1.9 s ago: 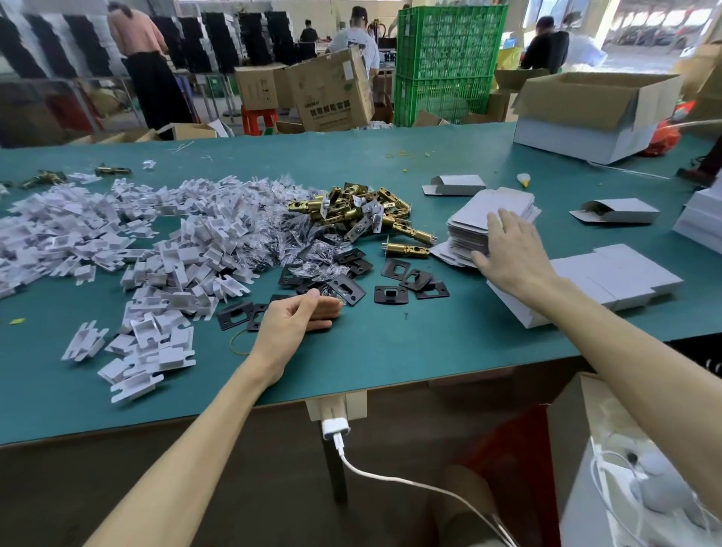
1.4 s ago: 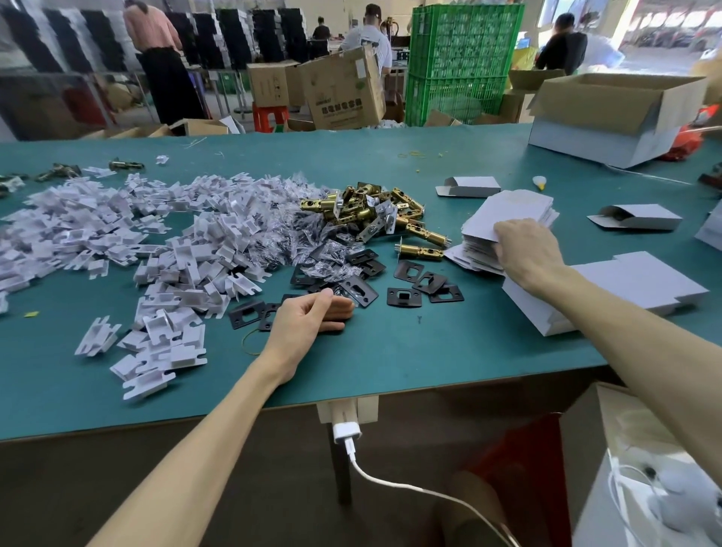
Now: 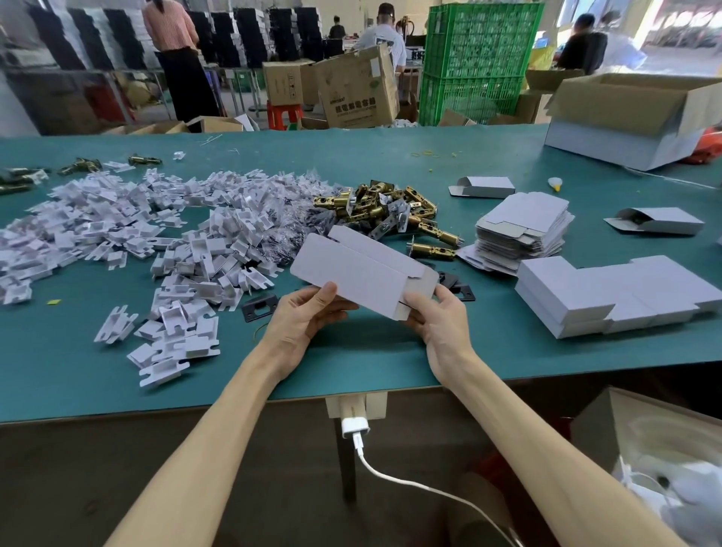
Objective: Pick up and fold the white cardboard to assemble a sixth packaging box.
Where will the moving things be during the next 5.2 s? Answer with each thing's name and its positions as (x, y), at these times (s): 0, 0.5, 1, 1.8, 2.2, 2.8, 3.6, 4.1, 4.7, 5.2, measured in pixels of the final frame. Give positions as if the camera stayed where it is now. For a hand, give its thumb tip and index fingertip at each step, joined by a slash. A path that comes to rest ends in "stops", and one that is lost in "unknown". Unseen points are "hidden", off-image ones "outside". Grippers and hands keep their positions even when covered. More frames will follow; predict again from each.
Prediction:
small white cardboard packaging box: (363, 272) (346, 280) (322, 282) (338, 294) (342, 297) (359, 313) (368, 314) (371, 323) (369, 334) (370, 335)
left hand: (332, 284)/(347, 289) (334, 293)/(344, 282) (343, 296)/(349, 271) (340, 289)/(346, 289) (331, 286)/(344, 291) (341, 299)/(350, 296) (357, 297)/(344, 264) (357, 298)/(352, 281) stops
right hand: (403, 294)/(408, 278) (387, 298)/(404, 280) (365, 308)/(377, 292) (374, 297)/(367, 308) (380, 294)/(376, 323) (385, 294)/(382, 323) (378, 283)/(388, 256) (378, 291)/(383, 271) (379, 293)/(376, 295) (377, 293)/(375, 297)

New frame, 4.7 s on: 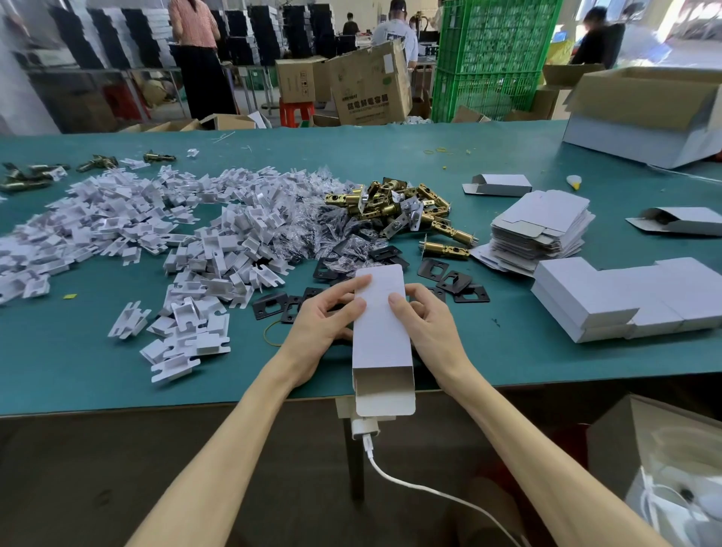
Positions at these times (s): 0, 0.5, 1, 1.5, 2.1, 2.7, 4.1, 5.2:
small white cardboard packaging box: (381, 335) (382, 336) (386, 337) (388, 335) (389, 337) (390, 344) (395, 293) (395, 291)
left hand: (364, 299)/(365, 272) (366, 299)/(367, 275) (365, 303)/(368, 279) (365, 299)/(369, 278) (363, 299)/(368, 280) (366, 301)/(372, 286) (359, 311)/(352, 282) (341, 297)/(353, 279)
right hand: (392, 293)/(389, 295) (390, 294)/(388, 297) (391, 292)/(389, 296) (394, 293)/(388, 292) (394, 292)/(388, 287) (389, 295)/(393, 292) (419, 274)/(432, 265) (411, 293)/(405, 293)

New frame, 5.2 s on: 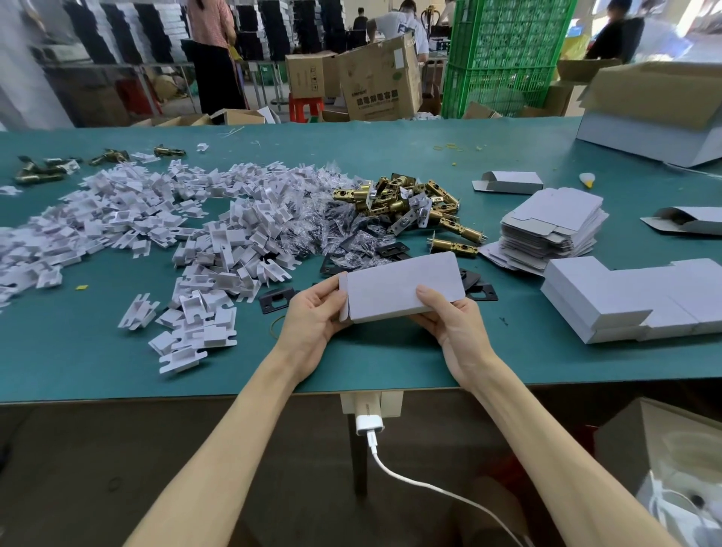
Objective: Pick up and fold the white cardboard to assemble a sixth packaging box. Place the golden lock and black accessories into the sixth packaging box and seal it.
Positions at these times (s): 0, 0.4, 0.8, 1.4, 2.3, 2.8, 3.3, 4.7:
small white cardboard packaging box: (402, 288) (402, 287) (398, 289) (402, 287) (378, 282) (401, 276) (381, 289) (368, 269)
left hand: (347, 292)/(360, 275) (344, 291)/(345, 285) (337, 282)/(336, 295) (347, 290)/(354, 272) (328, 285)/(340, 274) (354, 282)/(375, 296) (375, 306)/(374, 283) (360, 282)/(358, 275)
right hand: (418, 290)/(412, 290) (417, 290)/(413, 286) (412, 294)/(407, 287) (407, 295)/(407, 292) (386, 316)/(426, 255) (392, 305)/(400, 286) (381, 312)/(386, 288) (463, 255)/(466, 254)

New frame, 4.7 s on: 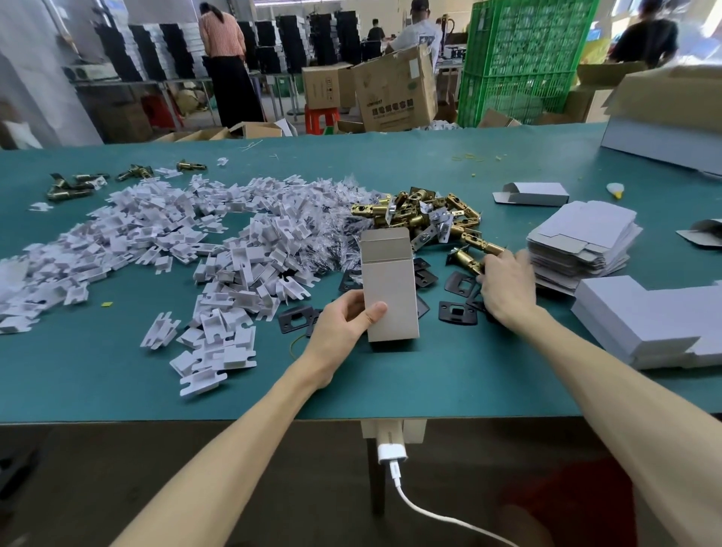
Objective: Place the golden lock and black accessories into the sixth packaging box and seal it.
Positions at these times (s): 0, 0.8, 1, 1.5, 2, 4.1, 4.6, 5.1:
small white cardboard packaging box: (389, 289) (394, 295) (394, 294) (394, 296) (394, 298) hidden hidden (390, 312)
golden lock latch: (468, 262) (487, 282) (486, 282) (478, 268) (397, 248) hidden hidden hidden
left hand: (381, 302)/(379, 294) (392, 321)/(387, 302) stops
right hand: (487, 272)/(489, 270) (492, 251)/(503, 263) (494, 259)/(497, 261) (485, 252)/(490, 252) (397, 226)/(402, 219) (247, 360)/(242, 347) (236, 356)/(238, 335) (321, 283)/(336, 254)

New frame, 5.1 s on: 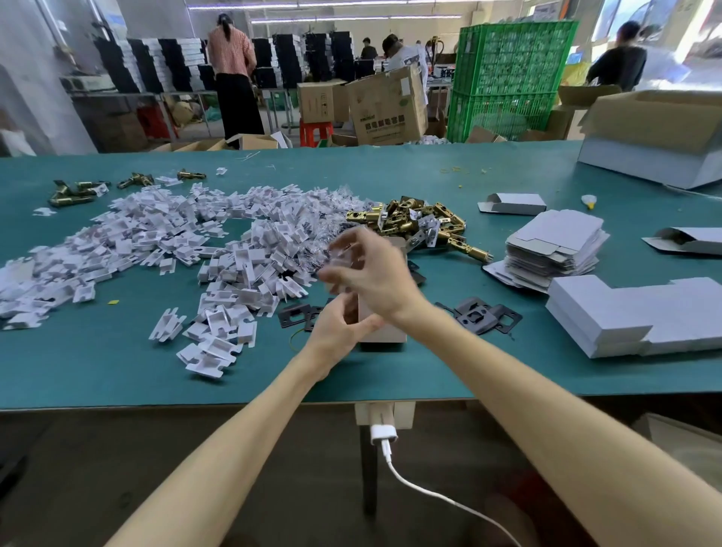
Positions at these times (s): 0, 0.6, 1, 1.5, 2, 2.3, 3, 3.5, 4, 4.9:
small white cardboard packaging box: (382, 307) (384, 296) (384, 295) (383, 295) (382, 291) (372, 288) (374, 289) (375, 289) (378, 292) (380, 295)
white plastic bracket: (342, 261) (384, 233) hidden hidden hidden hidden hidden hidden hidden hidden
black strike plate: hidden hidden hidden hidden (411, 305) (406, 303) (408, 292) (408, 287) (378, 242) hidden
left hand: (385, 315)/(375, 298) (392, 324)/(370, 297) (393, 322)/(368, 296) (393, 322)/(367, 294) (387, 318)/(365, 296) (377, 311)/(358, 294) (377, 311)/(358, 294) (379, 311)/(360, 293) (381, 315)/(365, 294) (383, 312)/(367, 295)
right hand: (320, 276)/(334, 252) (368, 247)/(377, 223) (381, 255)/(388, 240) (391, 251)/(399, 245) (425, 274)/(424, 270) (400, 312)/(400, 282) (398, 296)/(407, 287) (400, 296)/(407, 285) (385, 235)/(381, 226) (385, 244)/(365, 244)

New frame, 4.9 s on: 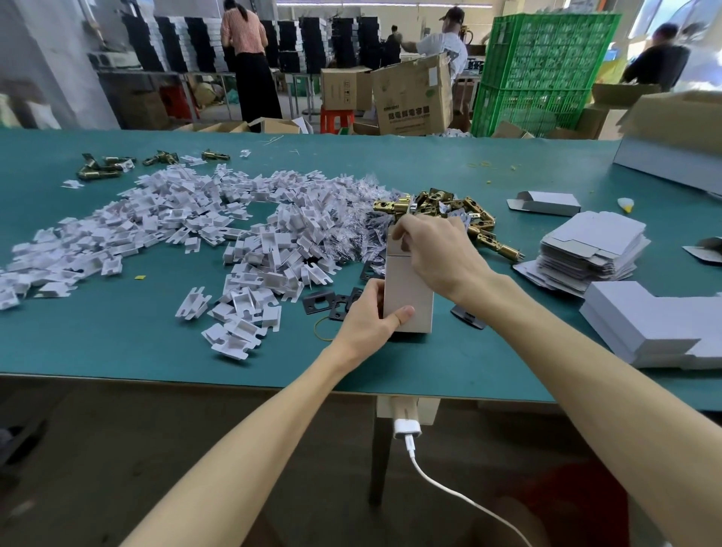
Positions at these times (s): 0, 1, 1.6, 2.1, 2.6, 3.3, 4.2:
small white cardboard packaging box: (408, 288) (415, 271) (411, 284) (409, 284) (409, 282) (405, 304) (408, 326)
small clear bag of screws: hidden hidden (398, 209) (395, 249) hidden hidden hidden
left hand: (411, 305)/(395, 287) (392, 314)/(394, 316) (413, 309)/(397, 289) (416, 307)/(395, 287) (416, 307)/(395, 286) (390, 282)/(389, 258) (393, 292)/(403, 295)
right hand: (420, 235)/(398, 234) (358, 280)/(362, 269) (390, 212)/(396, 200) (404, 242)/(402, 245) (405, 258)/(412, 261) (418, 289)/(428, 262) (419, 288)/(415, 294)

